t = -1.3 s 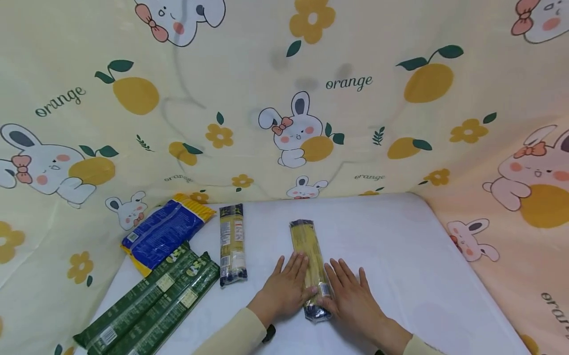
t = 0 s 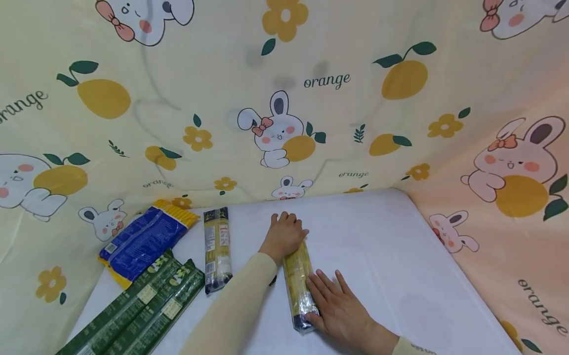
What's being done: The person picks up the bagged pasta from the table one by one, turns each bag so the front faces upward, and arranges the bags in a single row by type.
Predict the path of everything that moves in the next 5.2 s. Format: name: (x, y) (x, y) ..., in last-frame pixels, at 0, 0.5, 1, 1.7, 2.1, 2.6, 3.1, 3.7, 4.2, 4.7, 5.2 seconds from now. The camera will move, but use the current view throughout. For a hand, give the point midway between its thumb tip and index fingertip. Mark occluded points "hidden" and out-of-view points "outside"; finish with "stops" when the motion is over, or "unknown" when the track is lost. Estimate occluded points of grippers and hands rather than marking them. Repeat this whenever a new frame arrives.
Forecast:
yellow La Sicilia spaghetti bag with navy label: (299, 279) (300, 279) (296, 270) (294, 250) (296, 249) (298, 240) (299, 243) (295, 247) (291, 247) (299, 250) (307, 256)
left hand: (308, 228) (308, 227) (297, 215) (290, 195) (291, 194) (296, 192) (298, 196) (295, 200) (284, 200) (291, 202) (297, 209)
right hand: (311, 297) (312, 297) (314, 289) (322, 287) (322, 288) (320, 283) (309, 289) (314, 272) (308, 278) (316, 283) (325, 285)

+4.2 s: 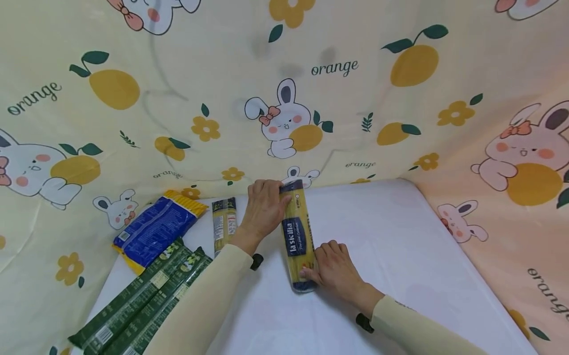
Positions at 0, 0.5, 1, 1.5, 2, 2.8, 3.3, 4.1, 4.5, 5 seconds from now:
yellow La Sicilia spaghetti bag with navy label: (298, 237) (305, 240) (314, 246) (313, 250) (313, 252) (315, 245) (318, 241) (351, 228) (370, 225) (382, 226)
left hand: (291, 190) (298, 192) (304, 199) (305, 206) (308, 230) (318, 244) (312, 241) (232, 232) stops
right hand: (315, 267) (322, 271) (332, 273) (332, 274) (329, 268) (318, 260) (320, 253) (360, 238) (379, 236) (390, 237)

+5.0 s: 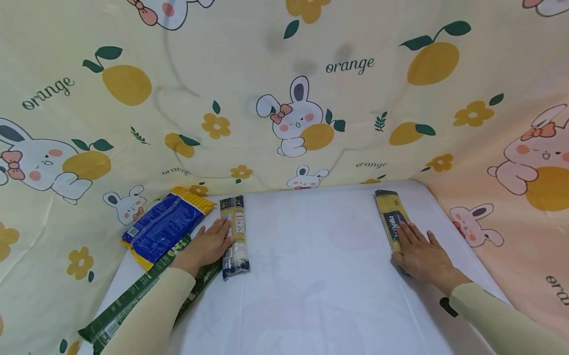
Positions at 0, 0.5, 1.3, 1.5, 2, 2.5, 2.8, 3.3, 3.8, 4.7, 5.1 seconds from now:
gold and clear spaghetti bag with dark ends: (235, 237) (248, 238) (291, 256) (291, 256) (292, 256) (291, 257) (292, 257) (293, 258) (295, 253) (292, 241) (296, 232)
left hand: (238, 229) (253, 230) (296, 246) (295, 248) (296, 247) (295, 232) (296, 216) (296, 211) (295, 204) (296, 191) (298, 184)
right hand: (400, 239) (401, 239) (401, 239) (393, 240) (329, 261) (314, 287) (313, 287) (313, 288) (316, 290) (310, 282) (315, 272)

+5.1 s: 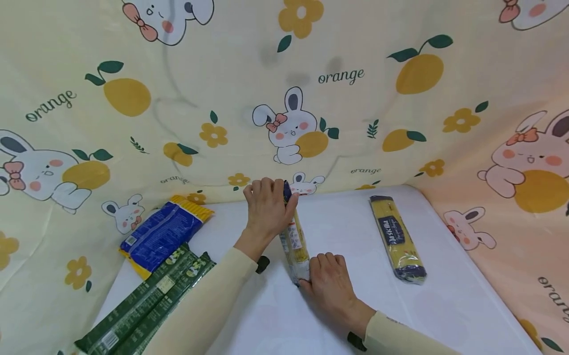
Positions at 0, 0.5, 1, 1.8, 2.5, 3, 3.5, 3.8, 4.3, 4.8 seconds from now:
gold and clear spaghetti bag with dark ends: (293, 237) (292, 235) (287, 239) (284, 240) (312, 251) (315, 253) (315, 258) (315, 257) (311, 255) (317, 247)
left hand: (294, 190) (290, 189) (276, 194) (273, 198) (303, 202) (306, 205) (306, 207) (306, 222) (308, 249) (318, 244)
right hand: (313, 276) (310, 274) (310, 276) (303, 278) (328, 289) (330, 289) (331, 284) (331, 281) (311, 269) (316, 260)

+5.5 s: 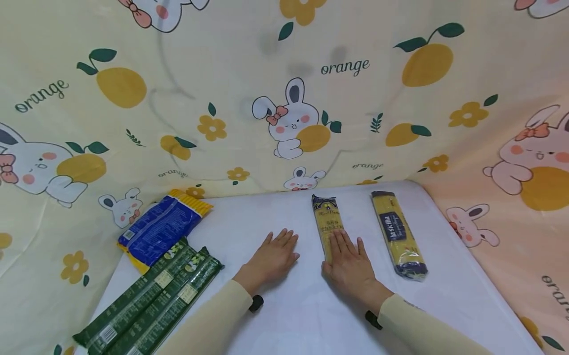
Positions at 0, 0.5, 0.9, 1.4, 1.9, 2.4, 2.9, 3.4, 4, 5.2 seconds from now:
gold and clear spaghetti bag with dark ends: (332, 236) (350, 231) (362, 231) (364, 236) stops
green Olivoila pasta bag: (177, 301) (177, 301) (177, 301) (177, 301) (178, 301) (199, 295) (256, 276) (279, 269) (283, 266) (287, 266)
left hand: (302, 245) (258, 250) (228, 253) (197, 267) (198, 286) (228, 272) (279, 251) (300, 240) (300, 235) (290, 222)
right hand: (333, 247) (354, 244) (366, 244) (366, 244) (366, 245) (366, 245) (365, 245) (331, 266) (287, 315) (306, 303)

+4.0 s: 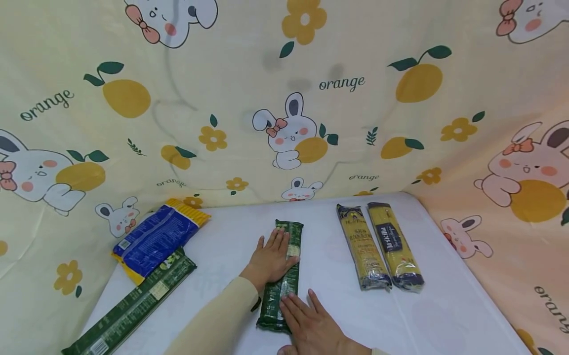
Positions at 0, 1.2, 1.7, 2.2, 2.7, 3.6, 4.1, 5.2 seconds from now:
green Olivoila pasta bag: (281, 275) (285, 275) (285, 276) (285, 275) (286, 264) (296, 247) (299, 248) (286, 251)
left hand: (298, 245) (288, 231) (291, 225) (286, 219) (287, 203) (293, 190) (294, 192) (282, 202)
right hand: (284, 325) (304, 314) (305, 317) (307, 319) (306, 309) (315, 295) (317, 290) (303, 283)

